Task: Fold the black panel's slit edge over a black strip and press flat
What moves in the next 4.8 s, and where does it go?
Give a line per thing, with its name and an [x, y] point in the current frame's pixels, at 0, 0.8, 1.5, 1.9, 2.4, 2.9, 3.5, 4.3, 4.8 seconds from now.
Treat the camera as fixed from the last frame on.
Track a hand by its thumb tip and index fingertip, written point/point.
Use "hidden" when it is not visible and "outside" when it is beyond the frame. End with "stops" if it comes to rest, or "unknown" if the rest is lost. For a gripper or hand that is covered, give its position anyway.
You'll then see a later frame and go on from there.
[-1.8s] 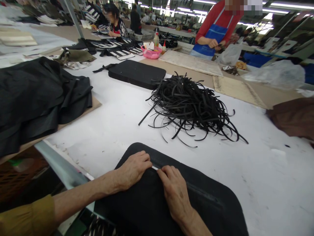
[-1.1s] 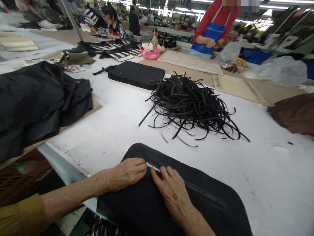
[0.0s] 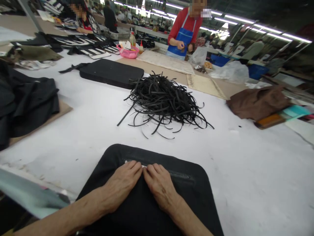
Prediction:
black fabric panel with slit: [146, 200] [151, 205] [147, 201] [149, 200] [151, 199] [152, 201] [150, 201] [151, 201] [154, 202]
left hand: [129, 181]/[142, 171] [133, 179]/[144, 168] [163, 188]/[173, 177] [171, 179]/[179, 181] [169, 179]/[174, 180] [163, 176]/[167, 178] [164, 178]/[169, 182] [158, 188]/[177, 178] [143, 174]/[153, 173]
right hand: [148, 176]/[145, 174] [182, 188]/[175, 182] [188, 165]/[184, 157] [188, 163]/[189, 165] [198, 167]/[193, 159] [181, 176]/[178, 179] [180, 183]/[175, 180] [203, 190]/[191, 183] [204, 183]/[193, 178]

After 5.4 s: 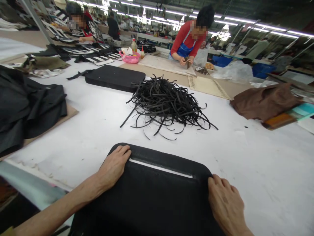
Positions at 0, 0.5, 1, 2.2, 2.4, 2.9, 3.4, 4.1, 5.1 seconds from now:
black fabric panel with slit: [150, 200] [146, 194] [147, 192] [148, 194] [148, 194] [148, 196] [149, 196] [150, 195] [149, 197]
left hand: [121, 158]/[131, 154] [128, 156]/[134, 160] [131, 161]/[134, 158] [132, 155]/[132, 159] [132, 155]/[132, 159] [133, 152]/[133, 157] [132, 153]/[132, 157] [142, 166]/[161, 164] [138, 176]/[153, 167]
right hand: [216, 187]/[209, 186] [149, 163]/[145, 165] [147, 161]/[145, 165] [169, 166]/[167, 169] [168, 165]/[168, 170] [170, 164]/[169, 169] [170, 162]/[169, 167] [172, 163]/[171, 167] [168, 164]/[168, 169]

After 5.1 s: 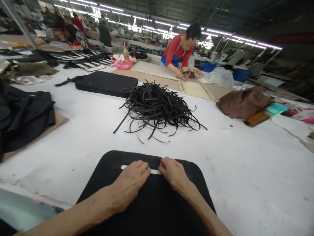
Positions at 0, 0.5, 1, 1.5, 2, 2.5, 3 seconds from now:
left hand: [133, 182]/[148, 171] [141, 184]/[155, 171] [148, 181]/[158, 172] [151, 181]/[162, 171] [160, 180]/[174, 172] [160, 181]/[177, 172] [161, 181]/[178, 172]
right hand: [163, 166]/[163, 171] [176, 171]/[174, 171] [179, 170]/[179, 174] [180, 169]/[178, 172] [181, 173]/[183, 171] [185, 171]/[186, 171] [184, 171]/[185, 172]

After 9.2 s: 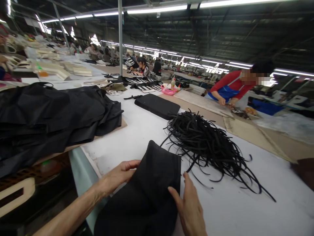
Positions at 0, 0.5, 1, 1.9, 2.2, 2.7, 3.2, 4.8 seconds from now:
plain black fabric panel: [145, 200] [178, 207] [186, 229] [183, 225] [183, 224] [189, 231] outside outside
left hand: [143, 175]/[148, 167] outside/[181, 204] [182, 210]/[174, 188] [179, 187]/[180, 200] [169, 173]/[171, 182] [154, 166]/[154, 166] [153, 166]/[150, 163] outside/[128, 219]
right hand: [171, 184]/[177, 172] [183, 186]/[180, 186] [190, 203]/[183, 194] [182, 198]/[180, 194] [210, 198]/[202, 193] [255, 228]/[245, 229] outside unknown

